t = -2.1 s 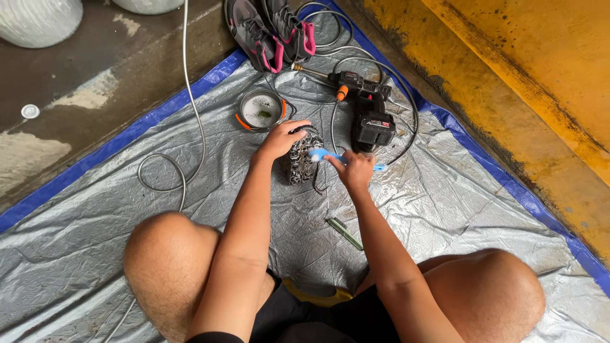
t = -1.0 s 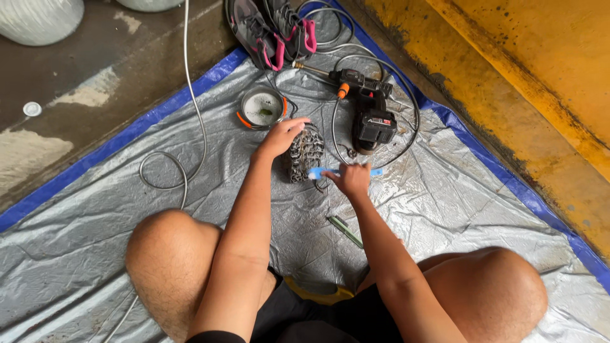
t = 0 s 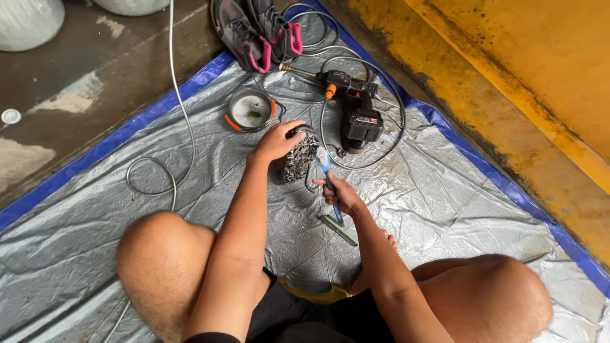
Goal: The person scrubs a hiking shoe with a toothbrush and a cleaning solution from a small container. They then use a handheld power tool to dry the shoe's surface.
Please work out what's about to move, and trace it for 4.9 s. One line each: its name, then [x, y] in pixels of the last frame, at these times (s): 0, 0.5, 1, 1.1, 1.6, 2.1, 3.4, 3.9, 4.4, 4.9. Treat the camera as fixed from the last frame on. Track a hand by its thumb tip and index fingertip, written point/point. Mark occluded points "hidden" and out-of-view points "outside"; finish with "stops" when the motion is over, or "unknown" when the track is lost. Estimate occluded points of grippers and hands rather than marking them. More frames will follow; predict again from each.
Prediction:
brown hiking shoe: [298, 155] [278, 170] [280, 169] [274, 167] [275, 165] [283, 163] [300, 152] [302, 146] stops
blue toothbrush: [330, 185] [331, 178] [320, 172] [317, 168] [314, 168] [320, 166] stops
green brush with black bristles: [338, 230] [338, 230] [338, 230] [338, 230] [331, 206] [325, 184] [333, 178] stops
black cordless pressure washer gun: [356, 97] [356, 97] [356, 97] [356, 97] [356, 97] [356, 97] [356, 97] [366, 102] [369, 100] [364, 111]
left hand: [305, 133]/[308, 122] [298, 145]/[289, 134] [290, 146]/[281, 144] [286, 147]/[277, 144] [280, 157]/[272, 151] [292, 158]/[282, 147] [304, 155]/[298, 149] [345, 126]/[341, 122] [363, 132]/[358, 129] [329, 133]/[331, 128]
right hand: [330, 169]/[314, 181] [331, 179]/[330, 182] [319, 186]/[316, 174] [316, 187]/[315, 173] [313, 215]/[318, 213] [317, 174]/[327, 166] [320, 133]/[325, 133] [359, 113]/[363, 111] [365, 118]/[383, 108] [354, 112]/[356, 108]

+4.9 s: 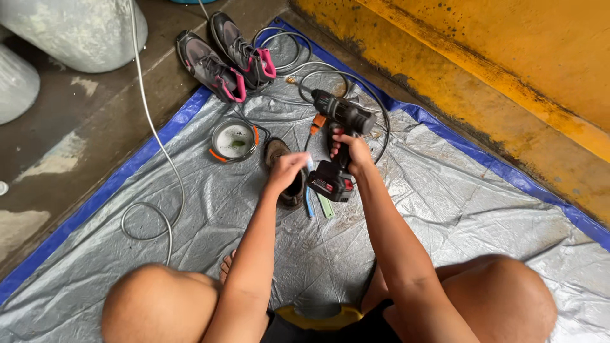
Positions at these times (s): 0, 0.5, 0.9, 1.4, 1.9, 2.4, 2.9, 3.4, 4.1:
brown hiking shoe: [284, 173] [279, 178] [274, 175] [277, 178] [267, 170] stops
black cordless pressure washer gun: [341, 135] [338, 142] [349, 144] [362, 142] [355, 138] [340, 140] [324, 155] [320, 170] [326, 177]
left hand: [308, 160]/[310, 154] [288, 187]/[280, 166] [296, 191]/[279, 169] [274, 190]/[286, 166] [259, 175]/[267, 153] [264, 179]/[270, 158] [269, 191]/[273, 178] [261, 187]/[253, 187] [271, 183]/[247, 195]
right hand: [332, 136]/[334, 131] [327, 157]/[333, 152] [342, 161]/[346, 148] [350, 161]/[354, 147] [343, 155]/[352, 141] [329, 161]/[336, 145] [317, 175]/[322, 158] [316, 190]/[317, 172] [320, 193]/[320, 181]

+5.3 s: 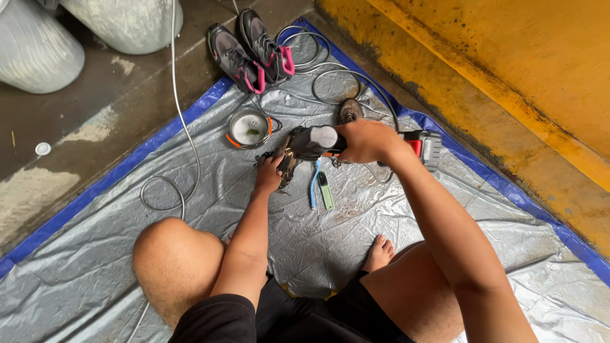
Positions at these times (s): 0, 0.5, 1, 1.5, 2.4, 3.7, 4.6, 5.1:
black cordless pressure washer gun: [345, 143] [351, 144] [357, 137] [362, 133] [361, 142] [360, 149] [370, 139] [354, 147]
left hand: [280, 168]/[282, 151] [287, 188]/[284, 159] [283, 183]/[280, 156] [280, 183]/[278, 158] [282, 181]/[272, 153] [270, 160]/[261, 167] [268, 163]/[245, 166] [270, 165]/[252, 155]
right hand: [335, 162]/[338, 146] [340, 161]/[339, 144] [345, 153]/[347, 137] [347, 146]/[351, 127] [355, 159]/[359, 149] [342, 164]/[347, 153] [353, 153]/[358, 138] [335, 166]/[343, 151]

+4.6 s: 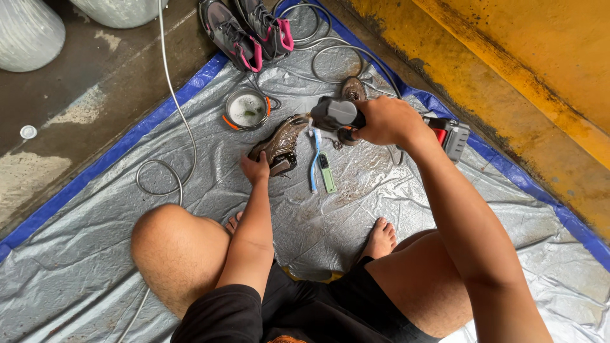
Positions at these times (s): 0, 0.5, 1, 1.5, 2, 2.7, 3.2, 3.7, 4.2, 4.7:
brown hiking shoe: [280, 144] [280, 146] [284, 135] [281, 122] [287, 136] [285, 144] [281, 135] [282, 126] [284, 131] [291, 124]
black cordless pressure washer gun: [367, 121] [350, 130] [378, 119] [385, 112] [393, 120] [402, 127] [406, 135] [412, 130] [405, 128] [424, 126]
left hand: [262, 146]/[239, 149] [264, 148]/[245, 138] [284, 154]/[267, 130] [272, 148]/[279, 143] [273, 151]/[283, 152] [264, 149]/[267, 149] [265, 141]/[265, 144] [278, 135]/[274, 130] [291, 152]/[285, 136] [271, 129]/[275, 129]
right hand: [349, 136]/[355, 120] [330, 151]/[339, 134] [360, 133]/[374, 123] [363, 129]/[378, 115] [378, 135]/[391, 127] [380, 145]/[397, 132] [381, 158]/[400, 142] [383, 149]/[404, 134] [375, 148]/[398, 136] [404, 148]/[432, 140]

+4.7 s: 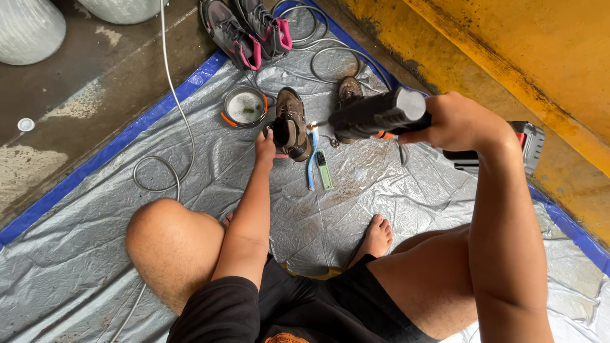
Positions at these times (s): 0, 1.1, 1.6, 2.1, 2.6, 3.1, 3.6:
brown hiking shoe: [290, 124] [298, 137] [300, 100] [304, 98] [301, 99] [306, 95] [300, 105]
black cordless pressure washer gun: [419, 121] [372, 114] [367, 101] [370, 99] [360, 105] [365, 91] [365, 91]
left hand: [270, 128]/[274, 129] [289, 135]/[286, 123] [289, 110]/[290, 95] [291, 107]/[291, 92] [289, 107]/[288, 93] [295, 103]/[295, 89] [292, 112]/[278, 130]
right hand: [400, 142]/[427, 135] [353, 121]/[368, 109] [363, 87]/[368, 95] [380, 89]/[386, 108] [356, 108]/[365, 123] [310, 123]/[326, 93] [307, 126]/[319, 118]

